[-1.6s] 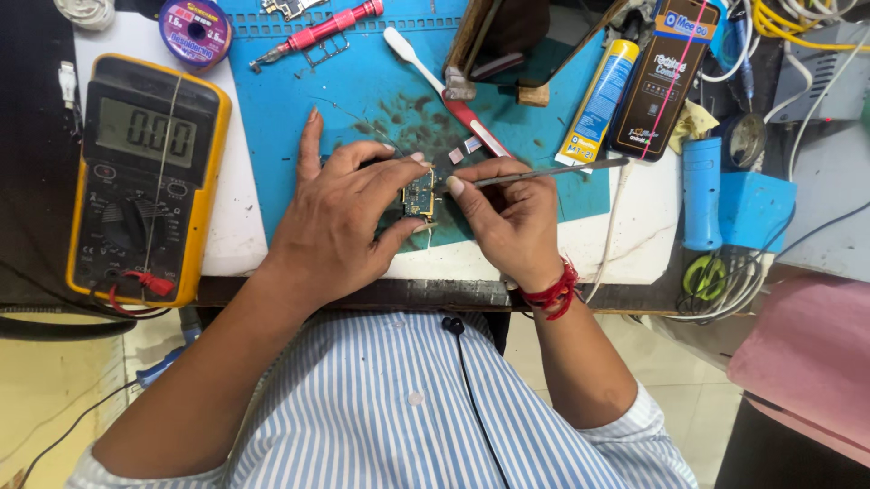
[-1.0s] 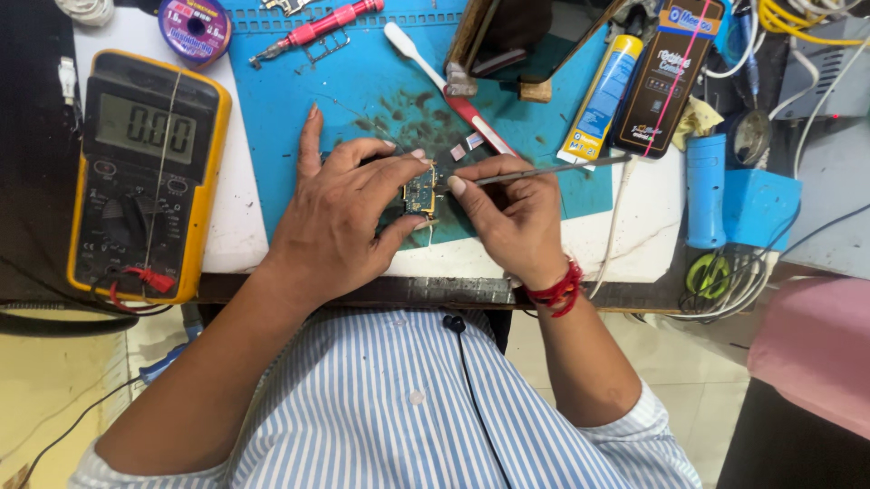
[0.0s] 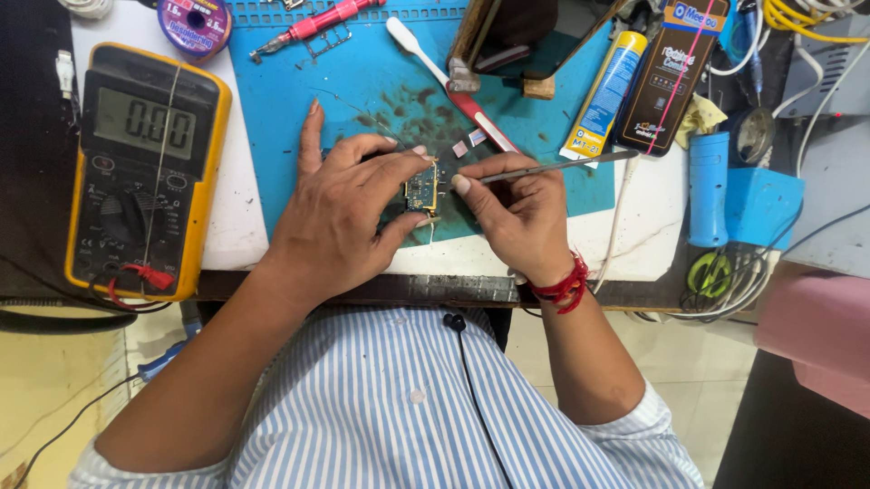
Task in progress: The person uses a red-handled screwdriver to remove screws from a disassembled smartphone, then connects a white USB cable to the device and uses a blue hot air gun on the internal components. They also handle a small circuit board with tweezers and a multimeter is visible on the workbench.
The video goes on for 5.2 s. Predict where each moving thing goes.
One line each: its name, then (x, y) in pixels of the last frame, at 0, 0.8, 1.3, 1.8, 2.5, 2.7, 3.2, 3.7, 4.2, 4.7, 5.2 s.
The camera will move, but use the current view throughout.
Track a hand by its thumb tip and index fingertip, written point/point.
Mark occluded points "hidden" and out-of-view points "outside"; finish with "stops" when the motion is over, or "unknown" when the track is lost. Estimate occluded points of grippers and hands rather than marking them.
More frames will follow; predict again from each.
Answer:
thin metal blade tool: (544, 168) (539, 150) (533, 141) (533, 142) (534, 146) (535, 148) (537, 144) (541, 145) (536, 148) (533, 146) (535, 138)

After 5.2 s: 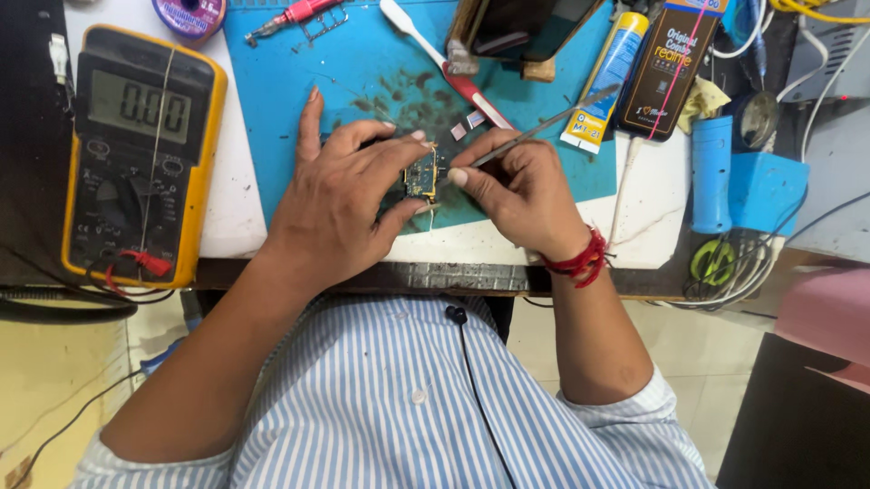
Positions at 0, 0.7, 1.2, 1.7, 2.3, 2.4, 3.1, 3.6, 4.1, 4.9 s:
small green circuit board: (421, 174) (418, 180) (417, 180) (420, 182) (419, 184) (419, 183) (419, 182) (419, 182) (418, 182) (422, 151)
thin metal blade tool: (531, 132) (528, 147) (557, 179) (483, 267) (484, 262) (483, 261) (478, 255) (480, 253) (484, 254) (505, 228)
left hand: (421, 212)/(421, 149) (419, 213)/(418, 152) (419, 213)/(417, 150) (425, 219)/(418, 163) (419, 219)/(417, 168) (418, 216)/(417, 170) (416, 213)/(420, 170) (417, 212)/(418, 171) (417, 211)/(418, 170) (423, 200)/(434, 173)
right hand: (451, 181)/(456, 179) (447, 187)/(452, 185) (469, 181)/(474, 171) (445, 226)/(448, 211) (447, 222)/(456, 208) (449, 225)/(452, 208) (445, 219)/(447, 202) (446, 214)/(447, 197) (446, 213)/(448, 201) (455, 215)/(453, 204)

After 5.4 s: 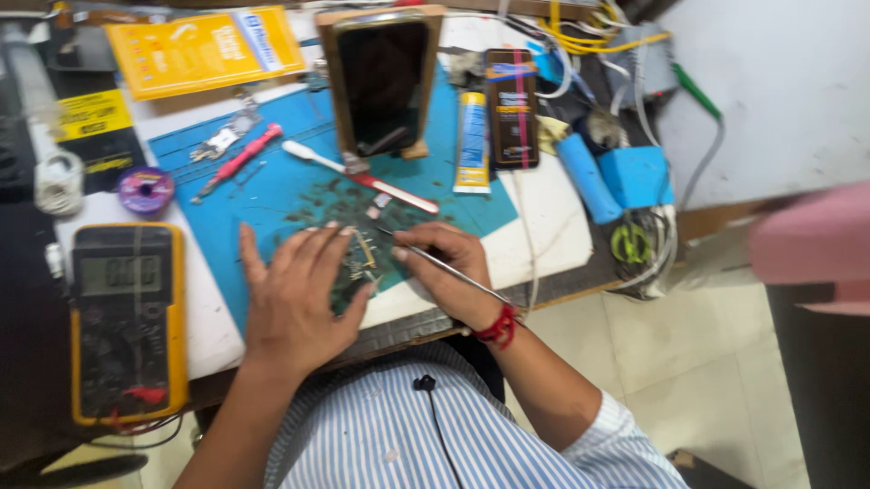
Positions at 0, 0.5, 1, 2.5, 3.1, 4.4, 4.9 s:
small green circuit board: (356, 258) (356, 257) (351, 257) (350, 258) (349, 258) (341, 257) (338, 256)
thin metal blade tool: (446, 268) (445, 242) (433, 236) (433, 236) (432, 237) (427, 191) (427, 191)
left hand: (367, 286)/(344, 237) (372, 289)/(349, 254) (368, 288)/(345, 254) (363, 287)/(344, 255) (363, 286)/(343, 255) (356, 282)/(332, 246) (355, 279)/(329, 244)
right hand: (401, 255)/(399, 240) (393, 254)/(397, 245) (383, 251)/(387, 243) (384, 251)/(388, 248) (382, 250)/(385, 246) (453, 155)/(496, 112) (494, 135)/(538, 113)

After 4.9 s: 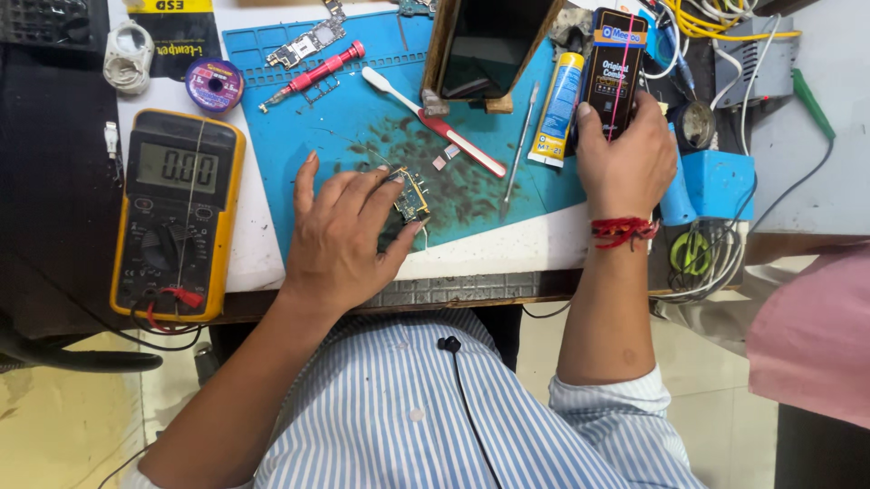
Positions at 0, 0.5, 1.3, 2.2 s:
small green circuit board: (405, 198) (383, 197) hidden (229, 57)
smartphone with printed screen label: (613, 75) (638, 99) (398, 219) (388, 223)
white USB cable: hidden (594, 277) (542, 242) (539, 239)
red-handled screwdriver: (314, 75) (314, 75) (314, 75) (373, 119)
left hand: (414, 226)/(396, 184) (396, 222)/(362, 176) (310, 109)/(289, 101) (344, 198)/(320, 158)
right hand: (582, 109)/(635, 94) (640, 125)/(655, 120) (439, 259)/(430, 237) (356, 134)/(366, 91)

